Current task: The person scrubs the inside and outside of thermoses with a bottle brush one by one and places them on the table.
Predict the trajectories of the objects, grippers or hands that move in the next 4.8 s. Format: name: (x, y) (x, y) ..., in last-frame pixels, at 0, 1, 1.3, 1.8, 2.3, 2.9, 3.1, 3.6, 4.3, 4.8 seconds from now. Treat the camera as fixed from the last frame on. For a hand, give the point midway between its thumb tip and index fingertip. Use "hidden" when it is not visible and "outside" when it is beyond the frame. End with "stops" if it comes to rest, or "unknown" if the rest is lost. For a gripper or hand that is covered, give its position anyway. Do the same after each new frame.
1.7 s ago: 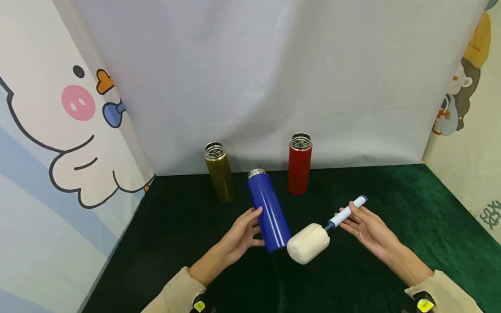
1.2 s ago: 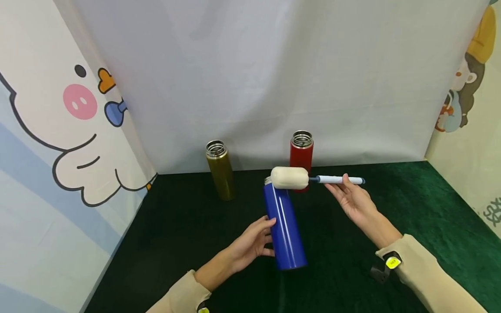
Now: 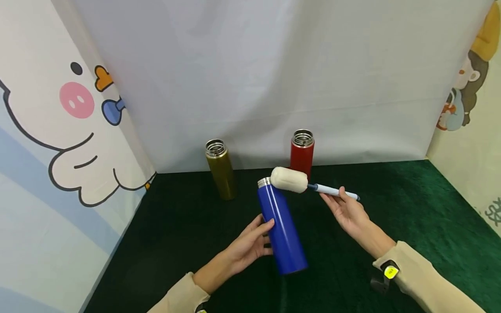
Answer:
blue thermos: (282, 226) (283, 228) (281, 225) (271, 217) (287, 232) (274, 216) (280, 215) (281, 226) stops
sponge bottle brush with pale blue handle: (314, 187) (318, 194) (317, 194) (328, 224) (321, 189) (331, 225) (330, 218) (320, 193) (327, 214) (321, 208)
right hand: (332, 185) (333, 183) (333, 186) (339, 200) (336, 188) (337, 202) (335, 196) (332, 190) (331, 195) (330, 195)

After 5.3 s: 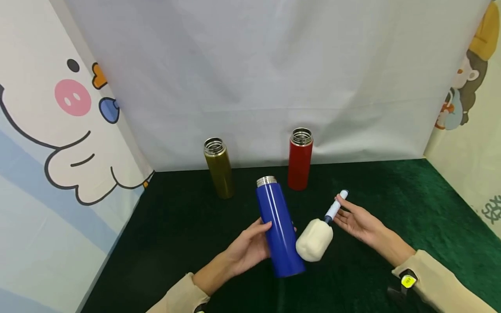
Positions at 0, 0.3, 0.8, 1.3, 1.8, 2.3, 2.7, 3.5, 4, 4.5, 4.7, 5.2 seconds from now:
blue thermos: (279, 227) (282, 231) (270, 217) (263, 208) (262, 210) (259, 207) (259, 212) (259, 170) (254, 166) stops
sponge bottle brush with pale blue handle: (326, 222) (321, 189) (335, 212) (336, 219) (335, 217) (330, 225) (338, 223) (351, 223) (355, 214) (362, 213) (371, 213) (384, 219)
left hand: (270, 212) (272, 215) (259, 206) (252, 198) (251, 199) (250, 199) (250, 203) (254, 169) (249, 166) (251, 178) (267, 184) (292, 159)
right hand: (329, 194) (334, 181) (349, 190) (347, 191) (346, 191) (341, 196) (350, 197) (364, 200) (372, 199) (378, 200) (385, 201) (398, 206)

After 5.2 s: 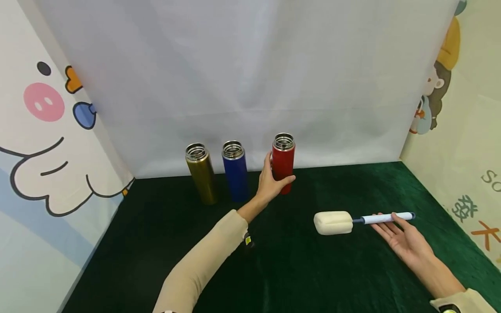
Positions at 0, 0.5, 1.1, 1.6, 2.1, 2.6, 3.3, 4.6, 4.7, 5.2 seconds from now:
red thermos: (283, 164) (273, 174) (262, 211) (264, 217) (265, 220) (265, 220) (264, 217) (265, 221) stops
sponge bottle brush with pale blue handle: (364, 220) (359, 220) (334, 184) (318, 150) (292, 135) (277, 141) (261, 187) (295, 177) (293, 180) (282, 190)
left hand: (275, 163) (268, 172) (258, 207) (262, 210) (261, 210) (262, 210) (262, 211) (257, 223) stops
right hand: (377, 207) (373, 207) (352, 172) (340, 117) (299, 94) (274, 116) (255, 178) (303, 150) (300, 154) (282, 171)

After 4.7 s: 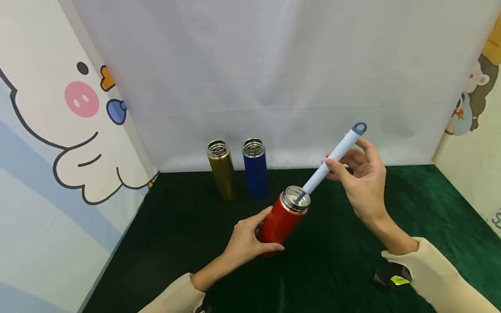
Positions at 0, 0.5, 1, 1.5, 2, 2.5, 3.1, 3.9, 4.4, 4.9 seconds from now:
sponge bottle brush with pale blue handle: (315, 180) (303, 190) (329, 179) (349, 167) (311, 196) (336, 182) (345, 169) (308, 196) (329, 180) (347, 169)
right hand: (323, 154) (303, 171) (344, 145) (362, 139) (307, 185) (354, 151) (355, 143) (305, 184) (340, 150) (360, 138)

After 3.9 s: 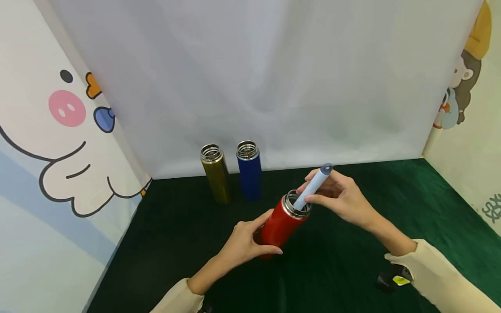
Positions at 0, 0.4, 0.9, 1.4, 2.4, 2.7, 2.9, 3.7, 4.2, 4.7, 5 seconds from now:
sponge bottle brush with pale blue handle: (305, 197) (324, 180) (342, 168) (307, 197) (363, 164) (402, 144) (383, 162) (368, 168) (374, 182) (374, 173) (372, 181)
right hand: (300, 184) (334, 149) (353, 137) (301, 186) (383, 132) (426, 116) (399, 134) (391, 149) (388, 156) (395, 156) (391, 159)

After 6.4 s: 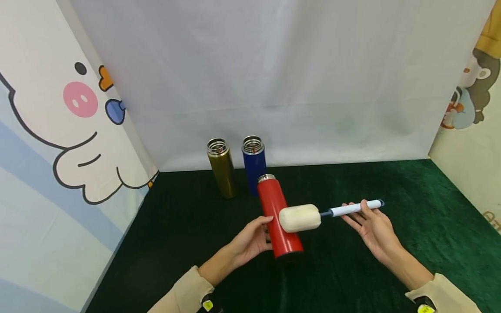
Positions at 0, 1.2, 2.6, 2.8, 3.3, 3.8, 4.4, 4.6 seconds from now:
red thermos: (279, 217) (282, 219) (280, 219) (278, 218) (285, 227) (278, 220) (282, 226) (281, 228)
sponge bottle brush with pale blue handle: (332, 213) (322, 206) (324, 206) (333, 223) (315, 182) (329, 220) (320, 191) (318, 188)
right hand: (351, 198) (340, 189) (342, 192) (345, 198) (335, 180) (344, 198) (339, 186) (337, 185)

